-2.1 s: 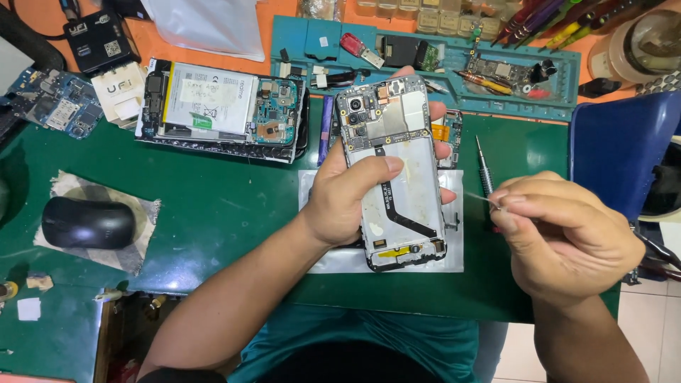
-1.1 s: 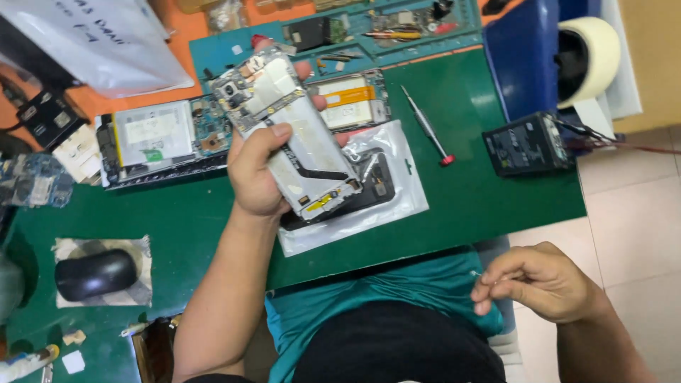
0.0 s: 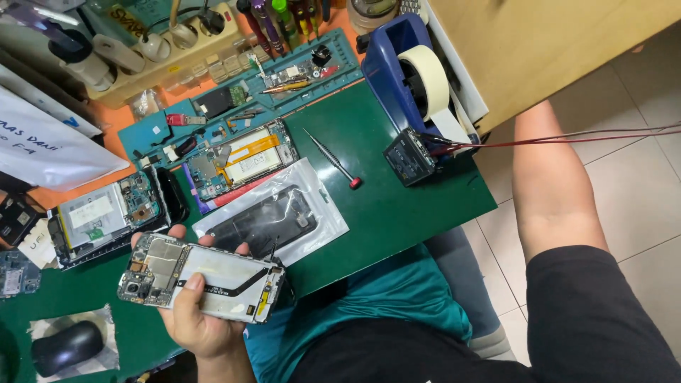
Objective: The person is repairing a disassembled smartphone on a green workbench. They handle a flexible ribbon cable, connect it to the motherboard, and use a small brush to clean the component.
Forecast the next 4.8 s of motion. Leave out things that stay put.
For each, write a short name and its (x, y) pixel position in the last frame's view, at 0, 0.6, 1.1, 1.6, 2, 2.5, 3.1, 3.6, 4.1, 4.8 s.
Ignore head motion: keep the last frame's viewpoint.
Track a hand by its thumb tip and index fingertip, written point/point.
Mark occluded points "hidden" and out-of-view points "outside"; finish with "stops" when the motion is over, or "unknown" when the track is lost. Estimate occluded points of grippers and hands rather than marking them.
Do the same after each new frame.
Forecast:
opened smartphone chassis with silver interior: (202, 280) (218, 260) (204, 284) (205, 278) (223, 269) (239, 267) (229, 271) (227, 270) (247, 261) (240, 235)
black flex ribbon cable: hidden hidden (298, 315) (281, 255) (293, 244) (289, 239) (284, 242) (281, 228) (265, 193) (209, 184)
small charging port circuit board: hidden hidden (290, 275) (251, 219) (265, 213) (262, 213) (257, 217) (260, 201) (254, 148) (250, 147)
left hand: (195, 278)/(138, 243) (208, 261)/(167, 218) (183, 285)/(159, 233) (195, 286)/(154, 272) (208, 280)/(165, 272) (223, 280)/(184, 260) (259, 234)/(220, 206) (257, 250)/(236, 232) (266, 288)/(243, 237) (178, 217)/(158, 177)
right hand: (617, 47)/(637, 30) (548, 177)/(547, 170) (297, 277)/(285, 264) (252, 227)/(245, 227) (269, 208)/(265, 215) (263, 211)/(273, 219) (257, 216)/(266, 224) (263, 193)/(268, 201) (261, 143)/(250, 130) (261, 154)/(248, 132)

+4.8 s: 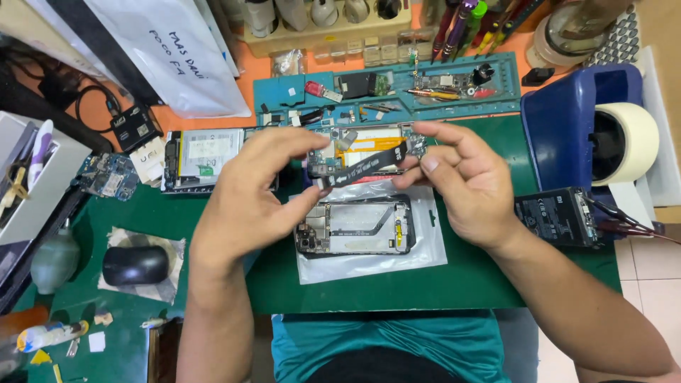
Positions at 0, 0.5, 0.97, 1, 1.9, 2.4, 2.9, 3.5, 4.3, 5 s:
black flex ribbon cable: (364, 168) (346, 198) (345, 196) (345, 196) (358, 184) (363, 188) (364, 191) stops
small charging port circuit board: (416, 145) (383, 186) (379, 187) (379, 187) (400, 195) (386, 191) stops
left hand: (324, 191)/(327, 143) (372, 194)/(372, 176) (372, 191)/(374, 187) (372, 191)/(375, 188) (365, 199)/(359, 192) (365, 203)/(362, 197) (368, 206)/(363, 197) (368, 208)/(364, 198) (373, 212)/(364, 200) (371, 212)/(366, 200)
right hand: (428, 157)/(418, 128) (395, 199)/(393, 175) (386, 192)/(386, 179) (387, 193)/(386, 179) (407, 199)/(407, 173) (385, 201)/(386, 185) (386, 204)/(386, 190) stops

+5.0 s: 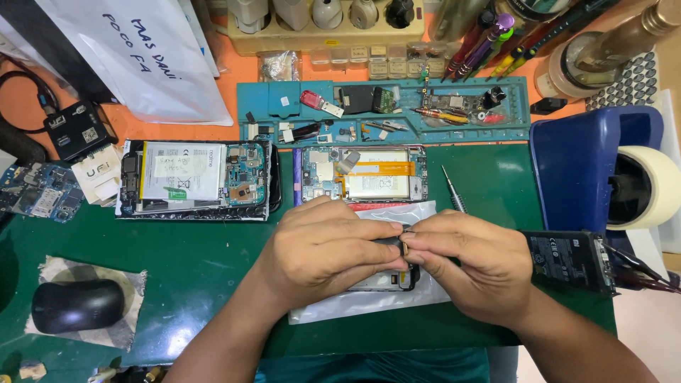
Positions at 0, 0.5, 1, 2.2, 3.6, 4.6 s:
black flex ribbon cable: (389, 243) (376, 247) (364, 251) (377, 268) (402, 244) (400, 224)
small charging port circuit board: (408, 242) (404, 242) (408, 246) (421, 246) (412, 243) (416, 226)
left hand: (401, 268)/(395, 254) (405, 264)/(396, 249) (396, 258)/(402, 224) (396, 261)/(395, 250) (387, 252)/(401, 250) (399, 242)/(394, 232)
right hand: (413, 257)/(408, 240) (410, 255)/(406, 243) (422, 247)/(416, 255) (418, 251)/(415, 239) (414, 246)/(420, 244) (422, 232)/(414, 219)

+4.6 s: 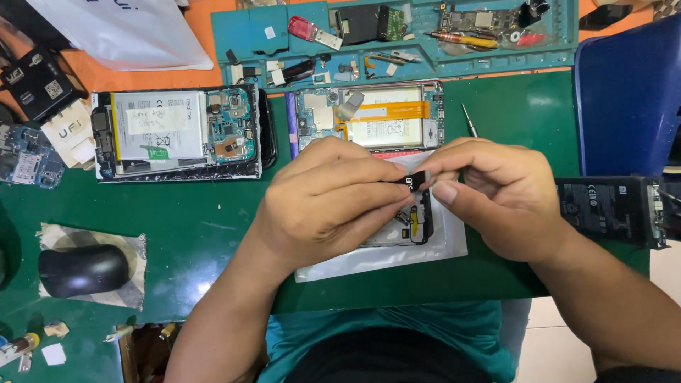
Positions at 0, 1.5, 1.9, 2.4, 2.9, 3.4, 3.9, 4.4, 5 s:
black flex ribbon cable: (411, 181) (405, 208) (403, 195) (402, 185) (343, 218) hidden hidden hidden hidden
small charging port circuit board: (431, 181) (430, 195) (423, 191) (395, 214) (401, 216) (421, 194) (429, 199) (423, 194) (421, 197)
left hand: (410, 202)/(403, 191) (389, 226)/(403, 214) (419, 206)/(420, 175) (388, 188)/(390, 184) (364, 238)/(365, 216) (413, 212)/(410, 181) (414, 216)/(402, 182) (409, 196)/(396, 195) (397, 189)/(392, 204)
right hand: (438, 187)/(428, 173) (415, 220)/(431, 179) (423, 193)/(428, 189) (410, 219)/(413, 186) (402, 216)/(414, 208) (437, 203)/(437, 178) (443, 215)/(448, 188) (447, 208)/(443, 187) (442, 212)/(441, 184)

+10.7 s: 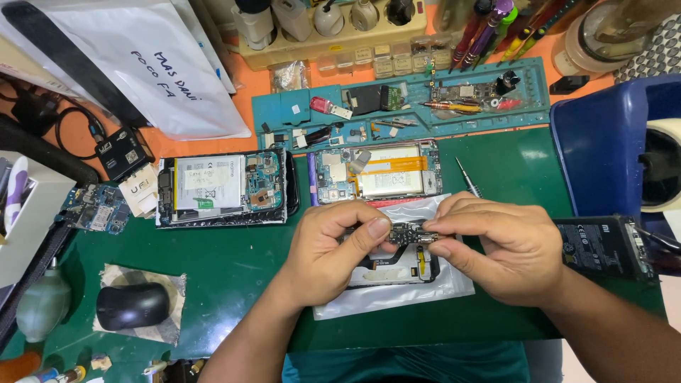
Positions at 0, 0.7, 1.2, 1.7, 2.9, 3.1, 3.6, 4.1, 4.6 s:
left hand: (385, 223)/(391, 240) (384, 223)/(390, 241) (384, 223)/(387, 238) (385, 225)/(388, 238) (390, 242)/(378, 203) (390, 242)/(379, 206) (392, 243)/(380, 207) (392, 246)/(381, 210) (394, 250)/(382, 211)

